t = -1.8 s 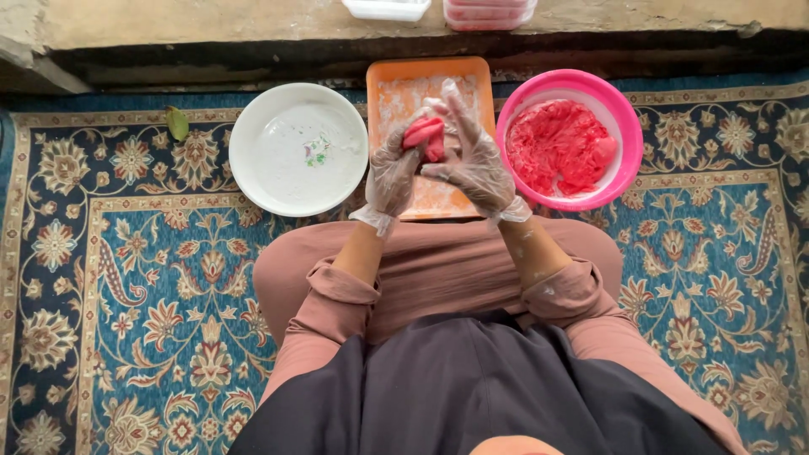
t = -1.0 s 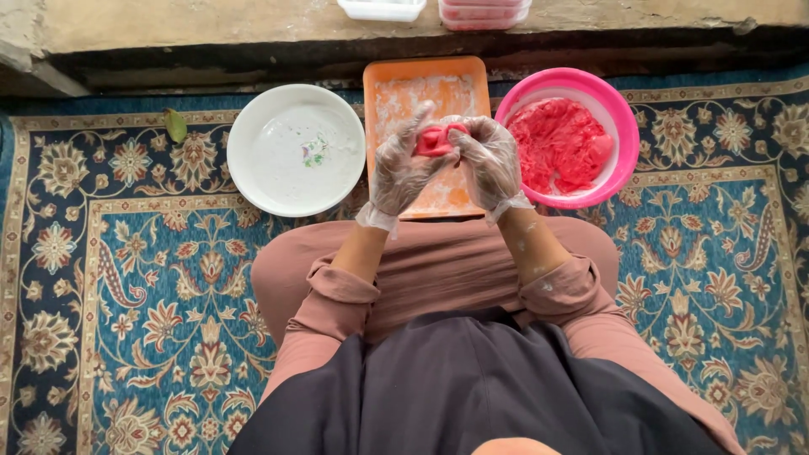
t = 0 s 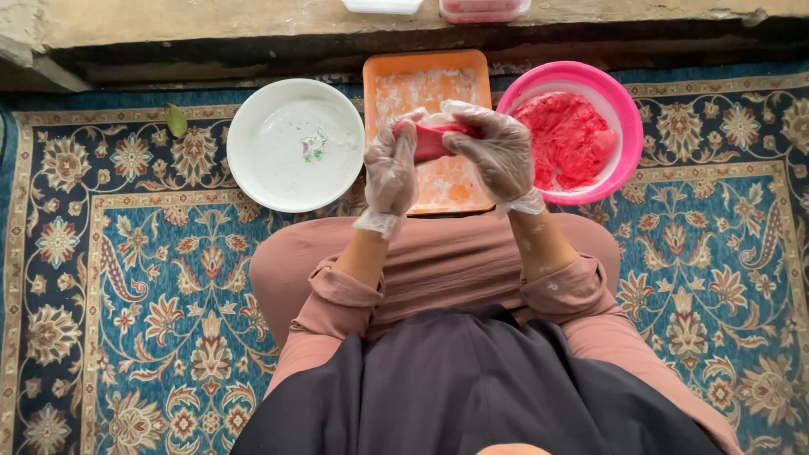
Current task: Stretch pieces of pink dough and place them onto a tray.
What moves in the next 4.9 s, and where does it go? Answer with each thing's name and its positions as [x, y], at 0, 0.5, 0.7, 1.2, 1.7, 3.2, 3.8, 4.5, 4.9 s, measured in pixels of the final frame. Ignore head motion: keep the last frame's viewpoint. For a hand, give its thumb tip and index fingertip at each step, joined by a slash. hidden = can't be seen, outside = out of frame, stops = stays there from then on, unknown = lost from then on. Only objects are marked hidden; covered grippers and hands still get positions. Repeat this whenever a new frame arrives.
piece of pink dough: [434, 135] [438, 117] [441, 111] [423, 131] [437, 139] [447, 147] [451, 137] [441, 117] [432, 134]
left hand: [410, 121]/[420, 110] [374, 119]/[418, 97] [445, 152]/[422, 93] [424, 140]/[413, 97] [433, 135]/[431, 120] [448, 157]/[440, 117] [435, 137]/[433, 125] [450, 160]/[429, 97] [438, 142]/[418, 101]
right hand: [445, 143]/[459, 108] [519, 88]/[480, 82] [518, 116]/[476, 71] [432, 159]/[463, 81] [446, 150]/[457, 122] [424, 170]/[442, 103] [472, 125]/[485, 109] [469, 152]/[457, 103] [428, 160]/[471, 83]

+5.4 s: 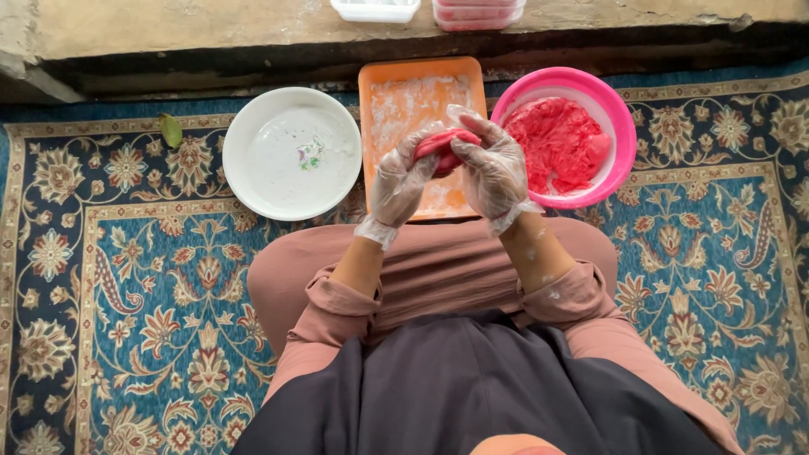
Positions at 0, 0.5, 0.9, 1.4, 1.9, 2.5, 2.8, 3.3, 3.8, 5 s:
piece of pink dough: [444, 147] [437, 138] [436, 120] [423, 145] [429, 145] [441, 130] [434, 120] [412, 144] [447, 155] [443, 149]
left hand: [437, 151]/[440, 130] [400, 130]/[413, 134] [412, 146]/[421, 104] [423, 156]/[414, 113] [415, 138]/[422, 131] [394, 137]/[417, 127] [440, 156]/[415, 107] [413, 143]/[409, 113] [438, 164]/[442, 137] [434, 153]/[434, 126]
right hand: [451, 143]/[464, 116] [474, 124]/[473, 106] [464, 164]/[471, 104] [416, 176]/[448, 97] [439, 156]/[448, 133] [493, 114]/[483, 104] [482, 149]/[464, 87] [430, 155]/[449, 103] [451, 150]/[458, 128] [447, 152]/[454, 124]

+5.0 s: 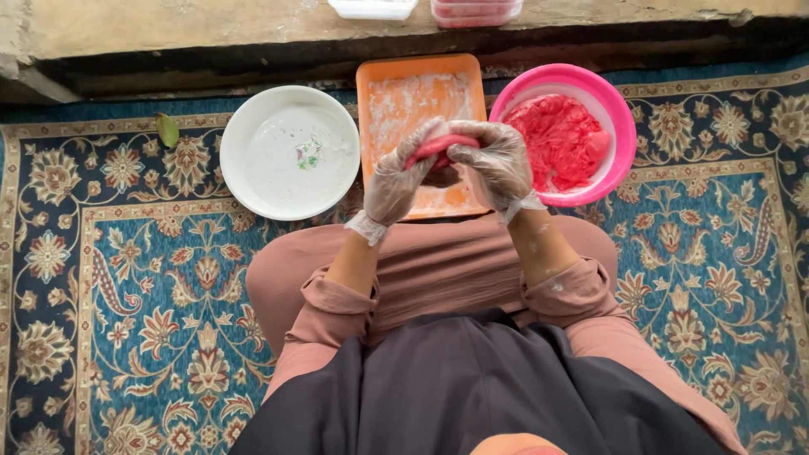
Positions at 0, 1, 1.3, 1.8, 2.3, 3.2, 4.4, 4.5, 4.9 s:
piece of pink dough: [442, 148] [435, 126] [399, 133] [438, 155] [440, 142] [414, 133] [441, 145] stops
left hand: [433, 152]/[433, 124] [431, 171]/[418, 113] [411, 141]/[391, 111] [433, 156]/[430, 121] [410, 129]/[420, 127] [440, 158]/[400, 104] [411, 139]/[422, 132] [404, 139]/[420, 136] [444, 160]/[431, 138]
right hand: [446, 151]/[453, 123] [495, 155]/[457, 92] [464, 158]/[436, 113] [437, 148]/[443, 123] [466, 130]/[470, 118] [446, 178]/[432, 167] [467, 131]/[467, 123] [477, 127]/[466, 128] [436, 157]/[457, 93]

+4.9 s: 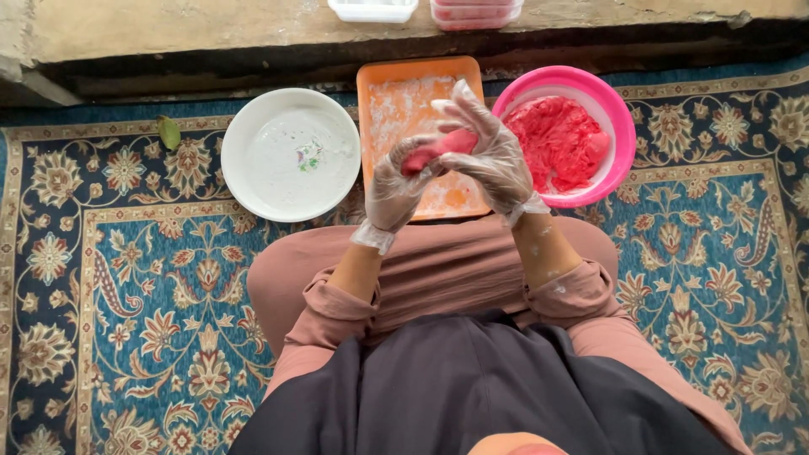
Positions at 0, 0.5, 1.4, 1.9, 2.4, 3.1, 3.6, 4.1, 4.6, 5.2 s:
piece of pink dough: [439, 150] [444, 140] [415, 139] [422, 152] [441, 150] [437, 153] [402, 127] [408, 134] [440, 159] [435, 149]
left hand: [443, 162]/[431, 141] [414, 138]/[420, 130] [438, 167]/[407, 116] [421, 147]/[390, 100] [434, 153]/[434, 128] [381, 145]/[398, 145] [383, 136]/[396, 109] [420, 153]/[390, 118] [442, 161]/[432, 134] [388, 138]/[397, 140]
right hand: [436, 160]/[456, 97] [469, 137]/[479, 110] [436, 179]/[427, 142] [421, 178]/[452, 88] [425, 167]/[435, 137] [464, 155]/[472, 139] [512, 116]/[477, 102] [436, 163]/[456, 106] [433, 162]/[451, 126] [470, 141]/[479, 115]

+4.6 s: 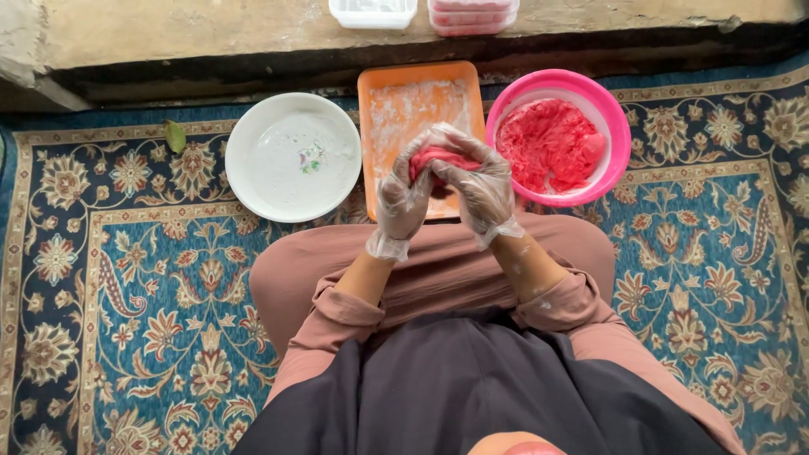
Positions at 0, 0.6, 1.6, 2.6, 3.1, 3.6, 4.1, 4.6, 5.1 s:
piece of pink dough: [441, 162] [437, 151] [416, 140] [424, 157] [435, 146] [430, 146] [433, 156] [441, 160] [439, 151]
left hand: [443, 163]/[433, 137] [390, 141]/[398, 142] [434, 156]/[407, 119] [398, 142]/[407, 152] [369, 138]/[402, 147] [465, 182]/[418, 122] [420, 161]/[408, 128] [425, 157]/[430, 139] [396, 142]/[399, 143]
right hand: [434, 164]/[452, 129] [471, 143]/[480, 117] [465, 168]/[452, 112] [452, 152]/[462, 128] [476, 135]/[483, 109] [498, 129]/[458, 110] [424, 180]/[449, 112] [449, 159]/[465, 124] [476, 146]/[483, 110]

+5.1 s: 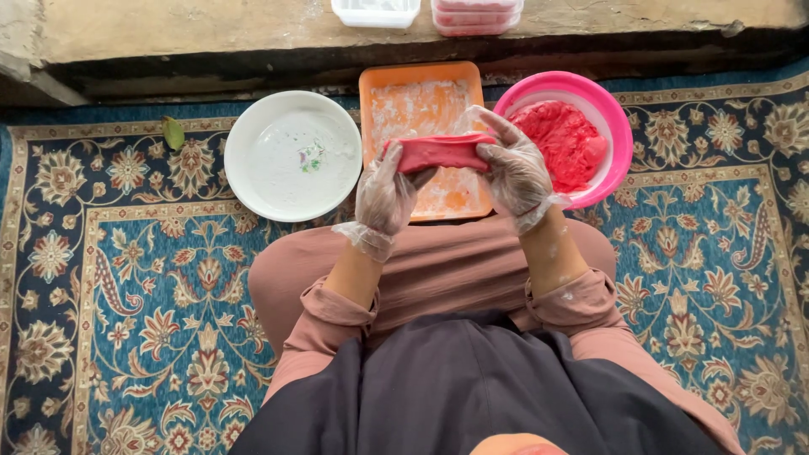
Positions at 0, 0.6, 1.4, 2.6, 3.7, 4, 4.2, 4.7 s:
piece of pink dough: [440, 152] [425, 138] [437, 164] [417, 146] [439, 164] [440, 163] [440, 163] [446, 151]
left hand: [398, 142]/[401, 143] [414, 139]/[417, 120] [434, 160]/[441, 154] [425, 155]/[412, 122] [446, 176]/[438, 143] [447, 177]/[438, 156] [446, 175]/[434, 157] [422, 153]/[419, 149]
right hand: [477, 147]/[484, 112] [468, 169]/[451, 118] [439, 168]/[444, 143] [455, 157]/[453, 114] [441, 172]/[451, 158] [447, 175]/[456, 110] [435, 177]/[442, 144] [470, 149]/[479, 127]

